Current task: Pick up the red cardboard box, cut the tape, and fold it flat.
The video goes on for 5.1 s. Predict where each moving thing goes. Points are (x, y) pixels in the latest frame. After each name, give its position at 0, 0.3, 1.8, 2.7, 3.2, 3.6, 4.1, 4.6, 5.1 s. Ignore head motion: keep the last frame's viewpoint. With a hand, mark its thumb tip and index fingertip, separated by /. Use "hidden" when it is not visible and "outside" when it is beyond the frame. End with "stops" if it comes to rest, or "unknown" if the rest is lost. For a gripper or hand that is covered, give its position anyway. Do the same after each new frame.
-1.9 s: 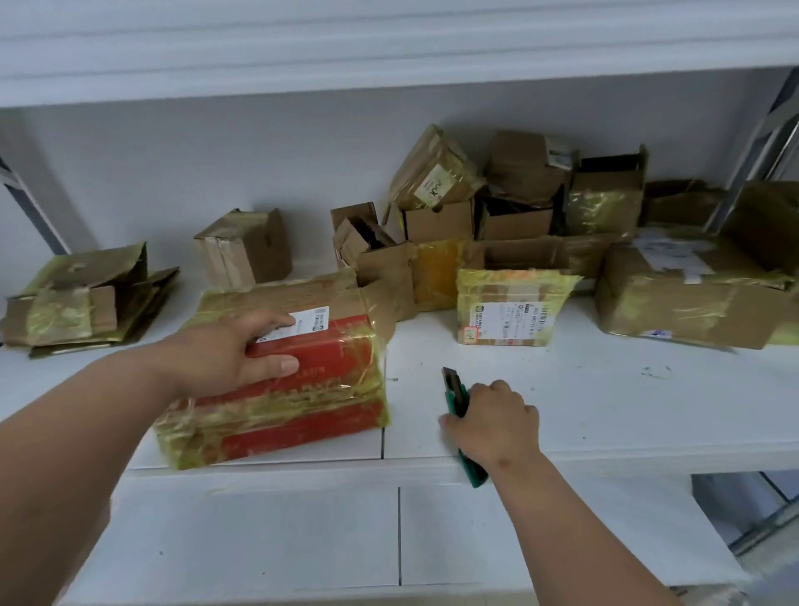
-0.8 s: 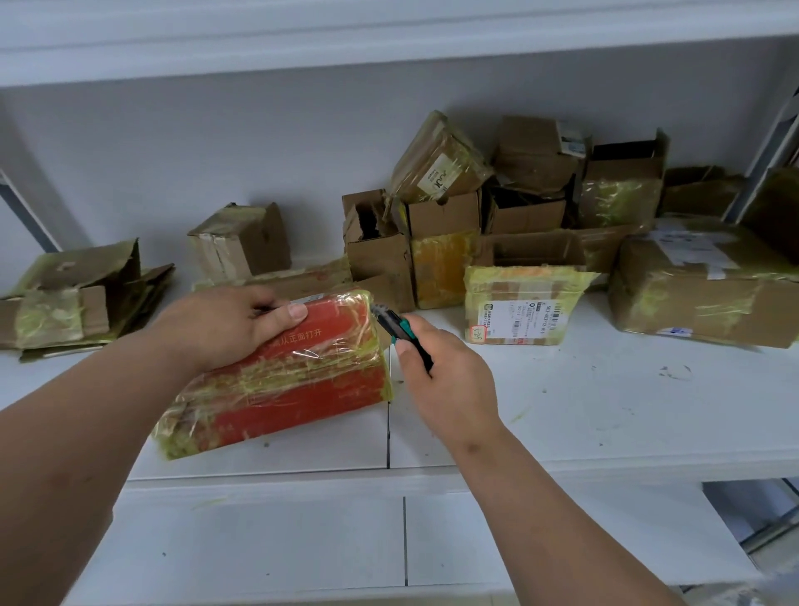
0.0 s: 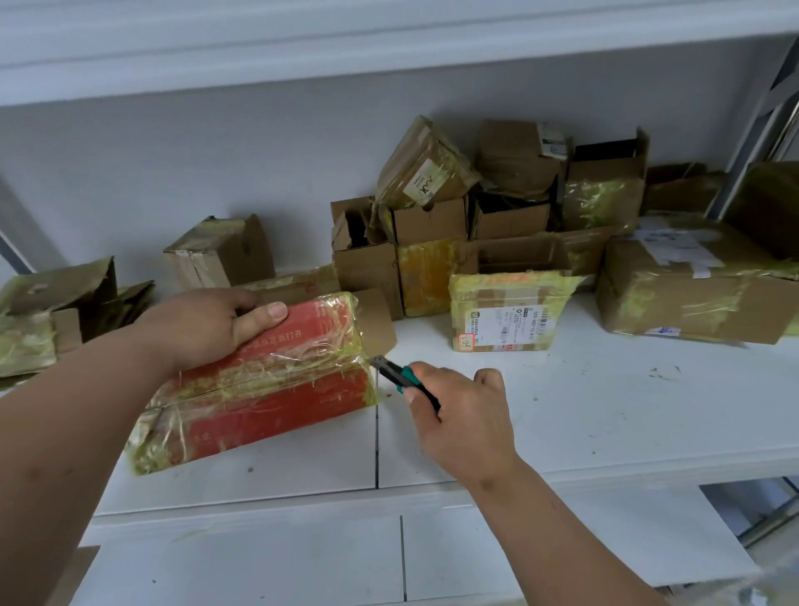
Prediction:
red and brown cardboard box: (260, 372) (260, 371) (264, 372) (275, 392) (270, 398) (265, 397) (258, 396) (221, 401) (234, 397)
green utility knife: (418, 391) (417, 359) (424, 399) (424, 454) (392, 472) (326, 494) (219, 581) (220, 568) outside
left hand: (285, 303)/(279, 315) (281, 301)/(279, 310) (288, 305)/(280, 319) (310, 392)/(288, 340) (288, 390)/(279, 341) (292, 381)/(281, 340) (283, 394)/(272, 352) (156, 455)/(214, 378) (187, 438)/(228, 370)
right hand: (414, 386)/(408, 377) (409, 356)/(403, 352) (395, 400)/(397, 391) (399, 408)/(406, 422) (386, 419)/(384, 432) (339, 436)/(337, 449) (247, 501)/(241, 522) (253, 486)/(252, 498) (156, 578)/(149, 600)

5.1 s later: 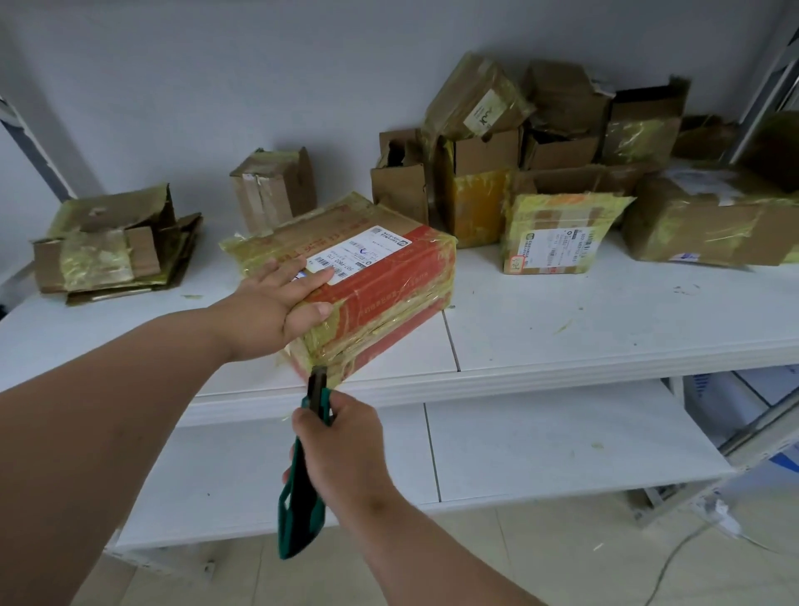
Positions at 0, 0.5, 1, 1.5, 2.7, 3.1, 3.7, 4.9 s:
red and brown cardboard box: (350, 285) (326, 283) (302, 289) (308, 288) (305, 285) (317, 279) (328, 279) (322, 294)
green utility knife: (306, 462) (357, 457) (405, 413) (407, 389) (453, 368) (484, 325) (494, 323) (494, 323)
left hand: (327, 308)/(331, 269) (287, 348)/(324, 286) (339, 302)/(327, 266) (345, 296)/(335, 258) (391, 286)/(336, 251) (382, 300)/(345, 267) (280, 315)/(272, 261) (274, 276)/(248, 282)
right hand: (309, 416)/(311, 428) (340, 412)/(332, 409) (388, 380)/(375, 351) (396, 365)/(394, 325) (440, 338)/(443, 355) (466, 307)/(477, 319) (382, 302)/(385, 283) (353, 320)/(413, 267)

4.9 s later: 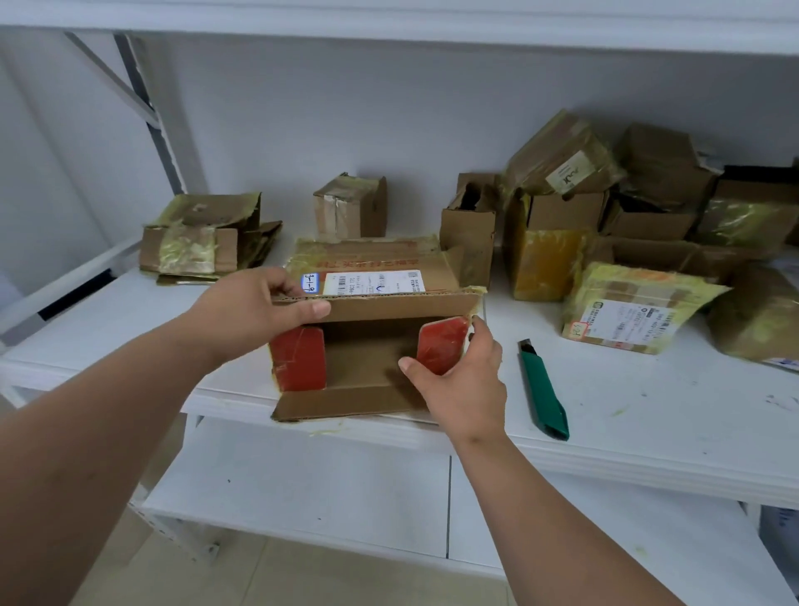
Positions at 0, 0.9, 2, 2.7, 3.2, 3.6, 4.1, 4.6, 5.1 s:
red and brown cardboard box: (372, 327) (371, 304) (344, 335) (345, 360) (351, 357) (343, 357) (352, 352) (355, 360) (317, 366)
left hand: (331, 304)/(307, 304) (323, 311)/(242, 256) (241, 330)/(240, 342) (341, 396)/(330, 362) (331, 359)/(311, 319) (333, 343)/(317, 313) (343, 333)/(325, 300) (328, 340)/(313, 310) (297, 337)/(278, 306)
right hand: (396, 357)/(467, 316) (463, 323)/(460, 308) (419, 372)/(400, 326) (387, 406)/(406, 361) (368, 364)/(395, 328) (355, 349)/(385, 319) (364, 346)/(390, 312) (379, 344)/(408, 303) (387, 324)/(395, 319)

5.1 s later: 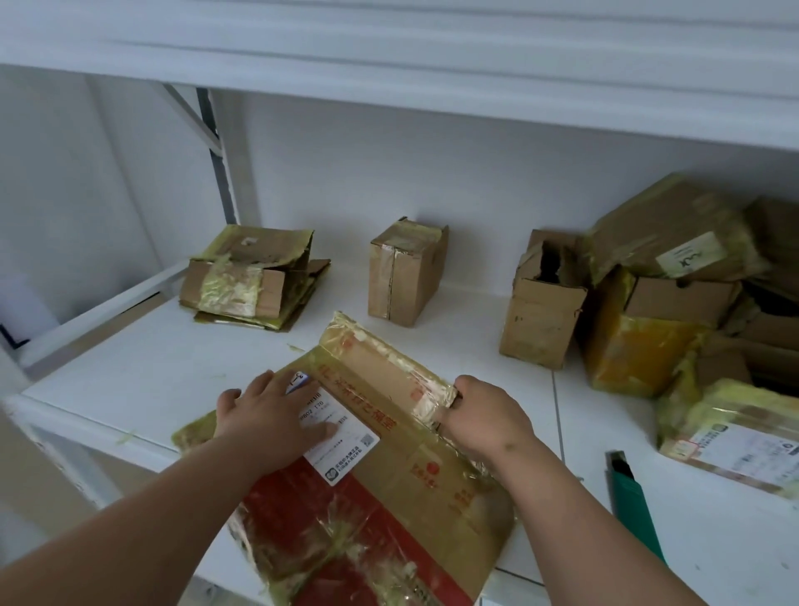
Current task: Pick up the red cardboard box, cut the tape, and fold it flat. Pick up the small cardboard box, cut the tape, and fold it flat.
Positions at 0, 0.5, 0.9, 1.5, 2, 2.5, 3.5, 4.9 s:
red and brown cardboard box: (362, 475) (284, 344) (260, 296) (279, 294) (278, 296) (263, 282) (276, 280) (276, 280)
small brown cardboard box with white label: (407, 271) (407, 271) (407, 271) (407, 271) (407, 271) (407, 271) (421, 315) (460, 404)
left hand: (337, 416)/(319, 369) (196, 344)/(107, 297) (154, 303)/(103, 254) (234, 315)/(233, 287) (240, 318)/(234, 289) (301, 282)/(312, 254) (399, 322)/(433, 298) (504, 453)/(500, 391)
right hand: (444, 411)/(455, 408) (365, 332)/(379, 321) (328, 305)/(331, 298) (303, 314)/(327, 274) (261, 329)/(295, 299) (389, 279)/(407, 239) (437, 287)/(456, 316) (647, 539)/(641, 510)

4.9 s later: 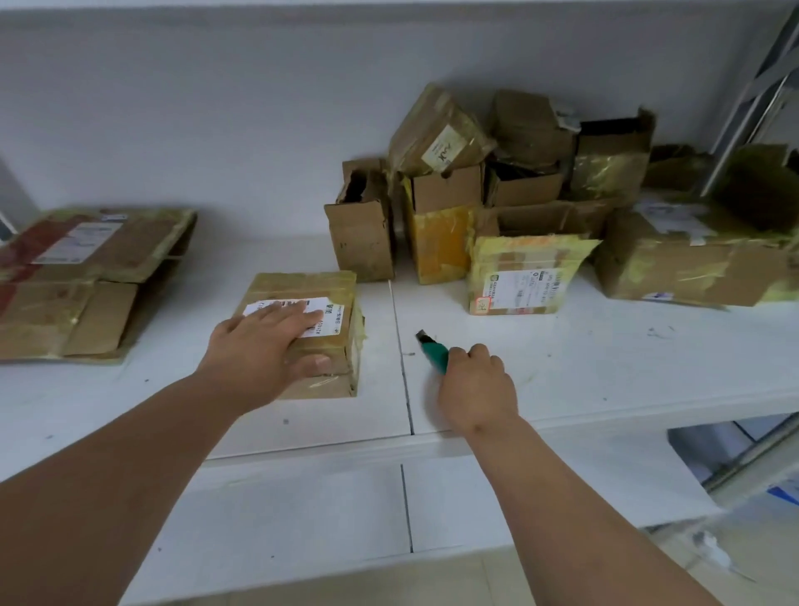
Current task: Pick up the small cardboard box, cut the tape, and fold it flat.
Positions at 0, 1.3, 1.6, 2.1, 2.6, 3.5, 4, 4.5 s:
green utility knife: (449, 367) (392, 342) (387, 341) (391, 356) (400, 373) (417, 395) (396, 372) (376, 372)
small brown cardboard box with white label: (303, 334) (302, 327) (301, 327) (301, 327) (304, 329) (321, 321) stops
left hand: (328, 352)/(321, 306) (321, 295)/(325, 274) (319, 294)/(323, 273) (324, 299)/(325, 283) (328, 304)/(328, 287) (338, 325)/(308, 292) (338, 325)/(313, 295) (330, 325)/(321, 294)
right hand: (456, 374)/(455, 358) (398, 347)/(386, 330) (392, 347)/(382, 325) (399, 362)/(395, 360) (407, 376)/(409, 387) (429, 370)/(408, 353) (408, 351)/(385, 331) (390, 355)/(370, 339)

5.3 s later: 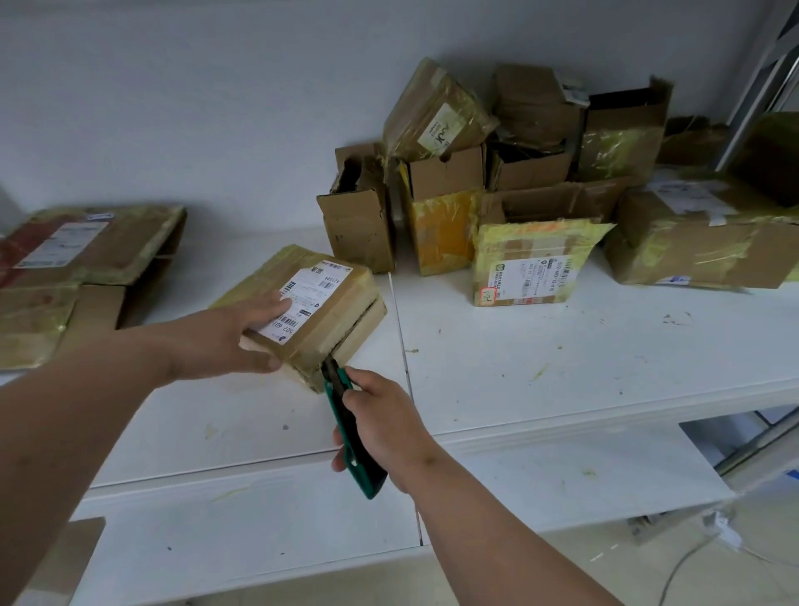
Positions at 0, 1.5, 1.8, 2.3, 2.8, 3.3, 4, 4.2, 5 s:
green utility knife: (352, 429) (407, 395) (405, 392) (411, 364) (422, 360) (410, 338) (409, 338) (416, 338) (408, 342)
small brown cardboard box with white label: (307, 315) (323, 316) (325, 316) (327, 311) stops
left hand: (287, 370)/(294, 303) (338, 326)/(328, 289) (342, 337)/(328, 294) (340, 298)/(337, 276) (345, 284)/(341, 267) stops
right hand: (355, 399)/(325, 376) (407, 391)/(396, 350) (411, 392)/(401, 352) (413, 365)/(404, 323) (426, 365)/(418, 325) (411, 341)/(407, 298) (409, 344)/(406, 298) (418, 344)/(417, 304) (408, 344)/(404, 299)

